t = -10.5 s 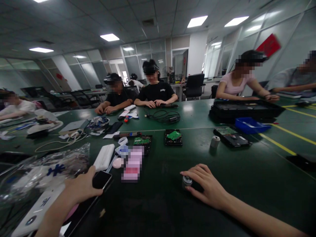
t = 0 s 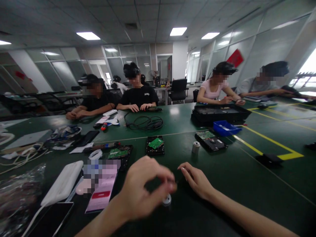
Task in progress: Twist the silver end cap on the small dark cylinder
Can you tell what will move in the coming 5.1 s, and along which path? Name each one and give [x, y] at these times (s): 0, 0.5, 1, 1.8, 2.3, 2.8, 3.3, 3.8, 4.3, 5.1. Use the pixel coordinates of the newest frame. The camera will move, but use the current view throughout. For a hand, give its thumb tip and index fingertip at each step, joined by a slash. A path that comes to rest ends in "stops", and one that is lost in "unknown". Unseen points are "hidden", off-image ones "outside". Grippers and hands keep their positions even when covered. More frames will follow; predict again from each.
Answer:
left hand: [167, 172]/[168, 164] [179, 188]/[181, 182] [161, 188]/[161, 187] [165, 196]/[166, 195] [167, 199]/[167, 195] [155, 192]/[157, 184] [163, 191]/[166, 188] [170, 201]/[170, 195] [155, 186]/[156, 180] [165, 194]/[168, 193]
right hand: [182, 169]/[179, 170] [183, 170]/[182, 172] [167, 215]/[165, 200] stops

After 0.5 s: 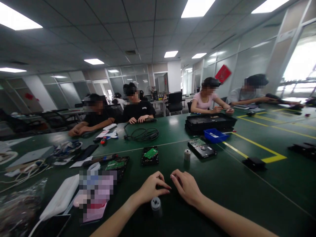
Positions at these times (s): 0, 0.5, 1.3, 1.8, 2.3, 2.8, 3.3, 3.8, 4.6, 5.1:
left hand: [170, 194]/[172, 188] [151, 194]/[152, 194] [153, 200]/[155, 200] [156, 203]/[156, 200] [147, 200]/[149, 192] [153, 196]/[155, 193] [158, 204]/[159, 199] [148, 195]/[149, 189] [155, 199]/[157, 197] [156, 201]/[159, 199]
right hand: [172, 177]/[172, 179] [156, 219]/[154, 206] [156, 218]/[155, 207] [156, 221]/[155, 205] stops

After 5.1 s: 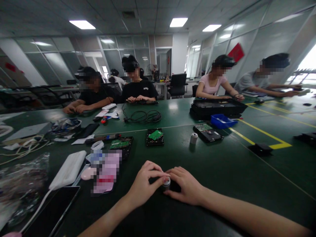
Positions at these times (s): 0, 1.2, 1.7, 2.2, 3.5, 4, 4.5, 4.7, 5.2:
left hand: [167, 179]/[170, 177] [162, 174]/[164, 173] [168, 181]/[170, 181] [165, 178]/[167, 179] [165, 178]/[168, 180] [167, 183]/[170, 170] [158, 166]/[158, 164] [153, 167]/[154, 165] [165, 176]/[166, 174]

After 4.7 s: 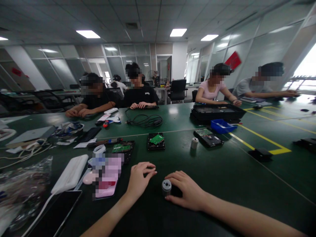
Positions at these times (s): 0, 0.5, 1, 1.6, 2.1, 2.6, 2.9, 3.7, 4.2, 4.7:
left hand: [155, 171]/[156, 169] [167, 180]/[168, 178] [167, 185]/[172, 181] [167, 186]/[169, 175] [169, 184]/[168, 174] [167, 182]/[166, 178] [155, 174]/[155, 168] [167, 183]/[169, 178] [168, 184]/[167, 178] [153, 172]/[152, 170]

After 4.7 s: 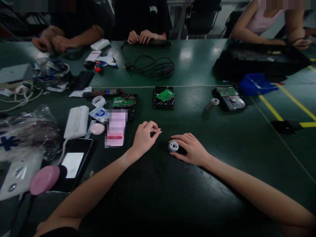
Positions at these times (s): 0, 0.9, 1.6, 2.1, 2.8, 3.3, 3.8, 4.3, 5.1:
left hand: [160, 131]/[158, 130] [173, 147]/[176, 145] [176, 146]/[176, 143] [162, 133]/[161, 134] [169, 143]/[170, 145] [176, 147]/[174, 140] [161, 132]/[155, 132] [172, 145]/[165, 144] [172, 145]/[174, 143]

